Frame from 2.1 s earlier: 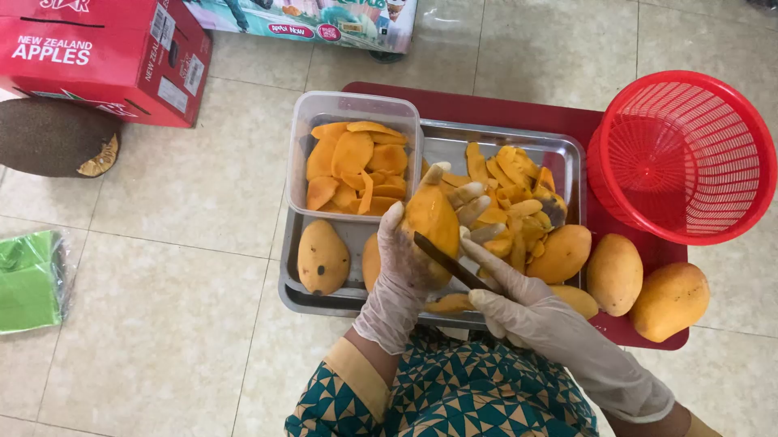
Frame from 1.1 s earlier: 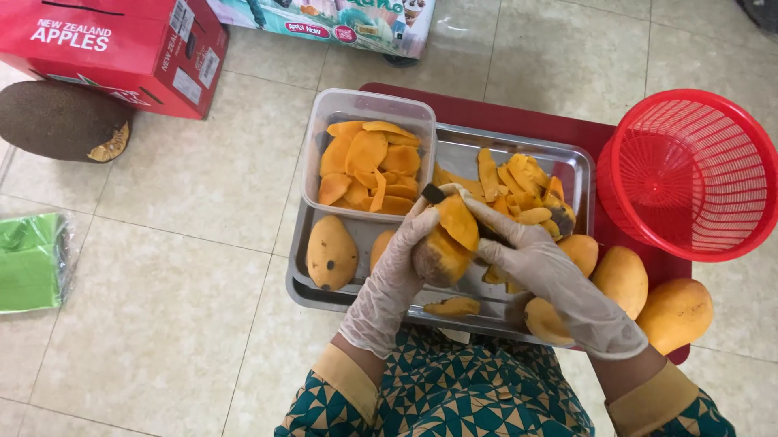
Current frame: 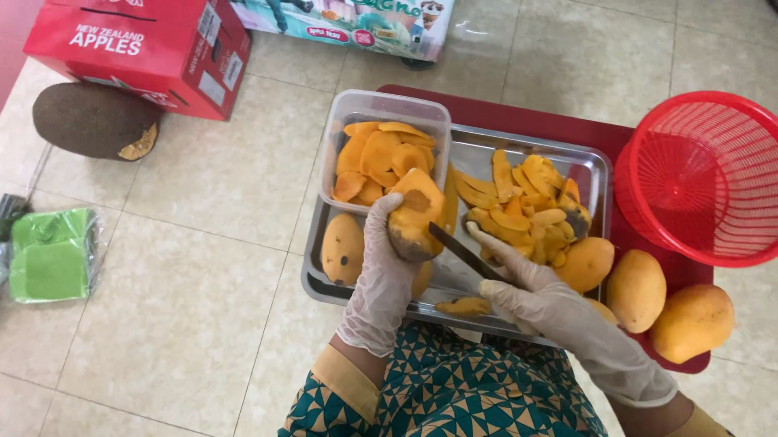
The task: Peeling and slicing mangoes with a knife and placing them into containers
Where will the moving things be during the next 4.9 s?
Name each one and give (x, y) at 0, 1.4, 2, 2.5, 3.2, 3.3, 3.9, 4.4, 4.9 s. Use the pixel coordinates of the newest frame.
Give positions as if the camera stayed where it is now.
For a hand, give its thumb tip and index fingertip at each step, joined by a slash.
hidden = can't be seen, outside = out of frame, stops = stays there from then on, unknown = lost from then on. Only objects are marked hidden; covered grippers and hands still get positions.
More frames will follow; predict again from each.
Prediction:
dark-bladed knife: (479, 266) (411, 167) (526, 138) (608, 200) (627, 231) (620, 231) (605, 233) (605, 237) (484, 233)
peeled mango with dark end: (416, 218) (395, 212) (462, 223) (467, 233) (474, 245) stops
broad mango slice: hidden hidden hidden hidden hidden hidden hidden (400, 144) (450, 160)
left hand: (404, 185)/(407, 185) (383, 165)/(395, 165) (451, 194)/(456, 183) (544, 198)/(522, 165) (409, 182)/(433, 154) (405, 175)/(432, 148) (406, 191)/(416, 172) (406, 135)/(403, 123) (399, 126)/(457, 107)
right hand: (480, 279)/(474, 228) (428, 179)/(417, 149) (521, 152)/(523, 104) (611, 219)/(611, 184) (617, 226)/(612, 204) (615, 229)/(608, 209) (600, 236)/(593, 214) (601, 225)/(589, 186) (482, 254)/(487, 185)

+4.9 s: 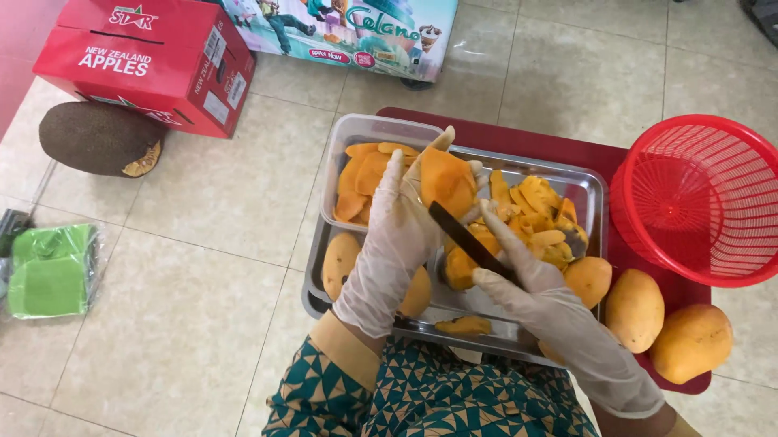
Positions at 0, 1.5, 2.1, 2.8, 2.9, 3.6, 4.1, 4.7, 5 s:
dark-bladed knife: (480, 254) (507, 247) (503, 245) (553, 300) (566, 301) (575, 282) (586, 278) stops
broad mango slice: (446, 182) (468, 204) (465, 219) (482, 240) (473, 235) (354, 180) hidden hidden hidden
left hand: (397, 150)/(453, 132) (444, 178)/(464, 179) (440, 189)/(473, 185) (456, 200)/(482, 200) (435, 204)/(475, 202) (325, 155)/(347, 150) (346, 144)/(356, 134) (377, 156)/(375, 154) (388, 151)/(410, 143)
right hand: (478, 275)/(482, 206) (492, 262)/(495, 202) (485, 262)/(496, 208) (531, 253)/(555, 198) (548, 261)/(544, 214) (565, 257)/(562, 274) (580, 258)/(568, 220) (578, 257)/(565, 231) (576, 255)/(568, 227)

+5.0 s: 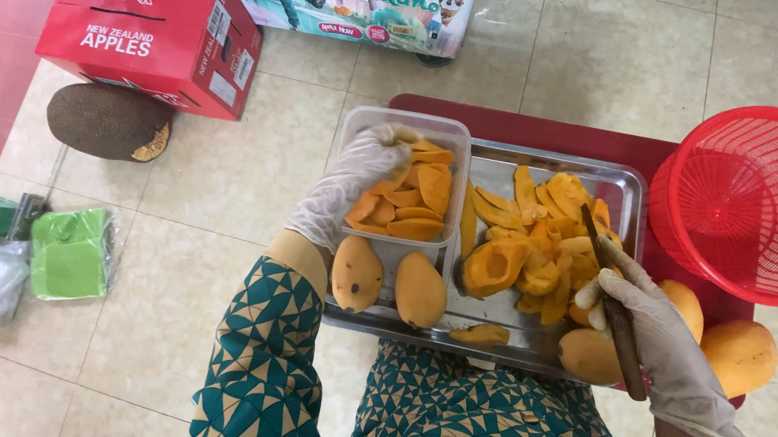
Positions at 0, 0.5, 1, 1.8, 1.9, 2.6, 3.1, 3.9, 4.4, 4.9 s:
dark-bladed knife: (611, 297) (605, 296) (605, 301) (566, 290) (567, 290) (585, 303) (595, 306) (587, 305) (499, 278) (489, 272)
left hand: (398, 153)/(423, 144) (428, 149)/(431, 146) (417, 147)/(411, 142) (388, 192)/(407, 180) (398, 189)/(412, 185) (442, 226)/(440, 194) (426, 199)/(418, 192) (422, 193)/(414, 190) (416, 183)/(459, 167) (417, 200)/(466, 173)
right hand: (605, 274)/(597, 240) (594, 269)/(582, 246) (599, 275)/(581, 254) (563, 280)/(551, 238) (562, 278)/(549, 237) (578, 285)/(566, 250) (591, 289)/(577, 252) (581, 289)/(566, 249) (490, 281)/(494, 213) (476, 283)/(493, 213)

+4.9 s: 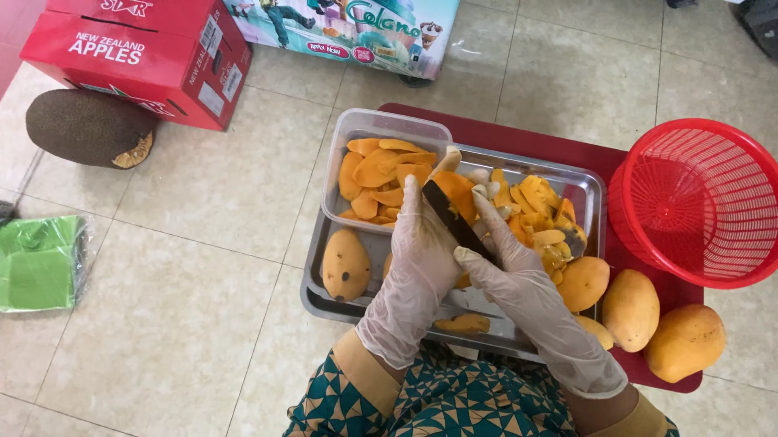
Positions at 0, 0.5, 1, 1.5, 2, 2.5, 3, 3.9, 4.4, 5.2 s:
dark-bladed knife: (474, 244) (483, 239) (487, 242) (512, 267) (536, 263) (553, 267) (546, 290) (578, 292) (570, 291) (569, 293)
oval mango slice: (452, 197) (457, 198) (457, 215) (473, 217) (501, 229) (494, 229) (409, 193) (419, 185) (419, 185) hidden
left hand: (409, 180)/(453, 156) (406, 187)/(463, 164) (426, 193)/(463, 183) (455, 197)/(468, 195) (483, 211)/(479, 202) (477, 206)/(479, 200) (403, 198)/(397, 163) (379, 176)/(378, 162) (389, 185)/(393, 177) (414, 197)/(433, 174)
right hand: (463, 252)/(476, 193) (466, 250)/(475, 196) (469, 254)/(481, 199) (501, 248)/(501, 197) (533, 237)/(535, 195) (558, 237)/(536, 268) (536, 251)/(535, 307) (567, 256)/(563, 229) (562, 262)/(553, 237) (559, 265)/(550, 237)

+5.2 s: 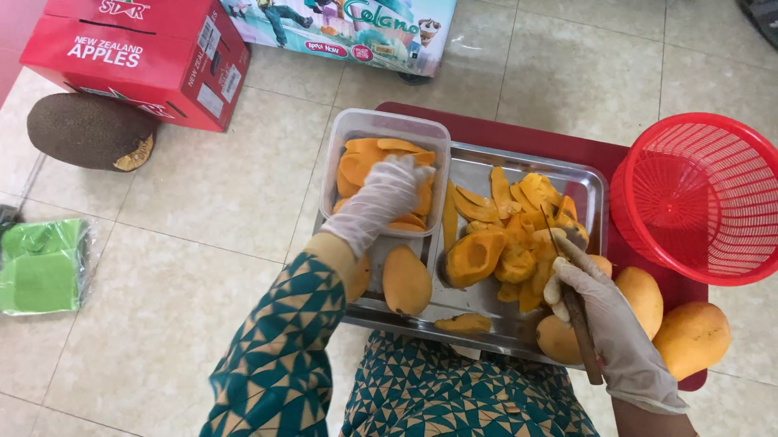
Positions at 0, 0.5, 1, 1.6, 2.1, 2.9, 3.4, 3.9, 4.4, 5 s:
dark-bladed knife: (570, 291) (571, 290) (558, 307) (619, 320) (700, 343) (725, 361) (661, 336) (578, 284) (563, 282) (634, 315)
peeled mango with dark end: (473, 257) (473, 257) (473, 257) (492, 247) (509, 184) (497, 187) stops
whole yellow mango: (406, 282) (406, 282) (406, 282) (406, 282) (406, 282) (406, 282) (414, 270) (409, 264) (462, 288) (535, 262)
left hand: (413, 196)/(432, 172) (392, 189)/(382, 184) (433, 219)/(436, 207) (497, 278)/(490, 203) (526, 221)/(529, 166) (571, 298)/(533, 300) (444, 275)/(399, 233) (440, 283)/(402, 238) (477, 283)/(454, 228) (512, 219)/(526, 226)
right hand: (560, 263)/(550, 234) (558, 270)/(552, 234) (538, 300)/(548, 248) (614, 310)/(613, 263) (707, 335)/(714, 287) (729, 355)/(738, 317) (663, 335)/(661, 289) (575, 276)/(572, 234) (555, 280)/(569, 229) (633, 310)/(626, 258)

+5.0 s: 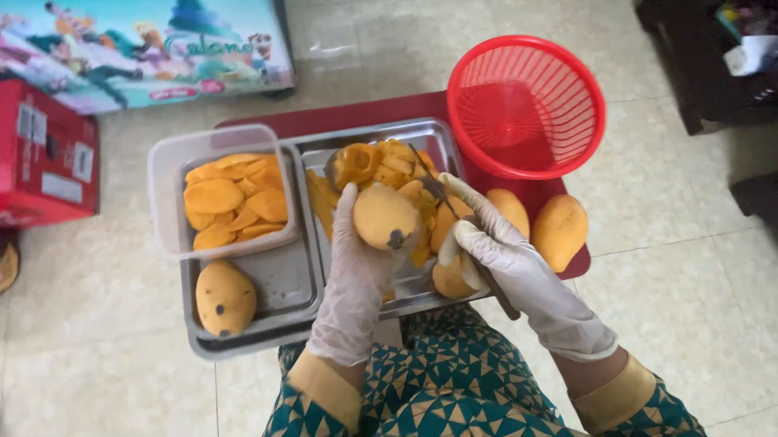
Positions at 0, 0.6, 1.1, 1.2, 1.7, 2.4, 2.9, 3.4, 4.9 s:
dark-bladed knife: (464, 231) (430, 251) (422, 242) (459, 275) (404, 261) (418, 241) (437, 251) (436, 247) (420, 274)
whole yellow mango: (387, 217) (381, 219) (373, 207) (371, 204) (373, 220) (378, 235) (377, 231) (371, 243) (359, 254)
left hand: (347, 185)/(372, 187) (351, 185)/(373, 193) (332, 183)/(370, 176) (327, 179)/(370, 172) (332, 199)/(378, 186) (347, 198)/(376, 199) (347, 198)/(371, 202) (345, 208)/(372, 207) (344, 214)/(366, 226)
right hand: (456, 227)/(445, 182) (429, 256)/(417, 203) (415, 263)/(408, 201) (431, 239)/(431, 178) (390, 277)/(396, 203) (400, 258)/(404, 213) (434, 240)/(418, 228) (435, 237)/(422, 227) (412, 299)/(384, 243)

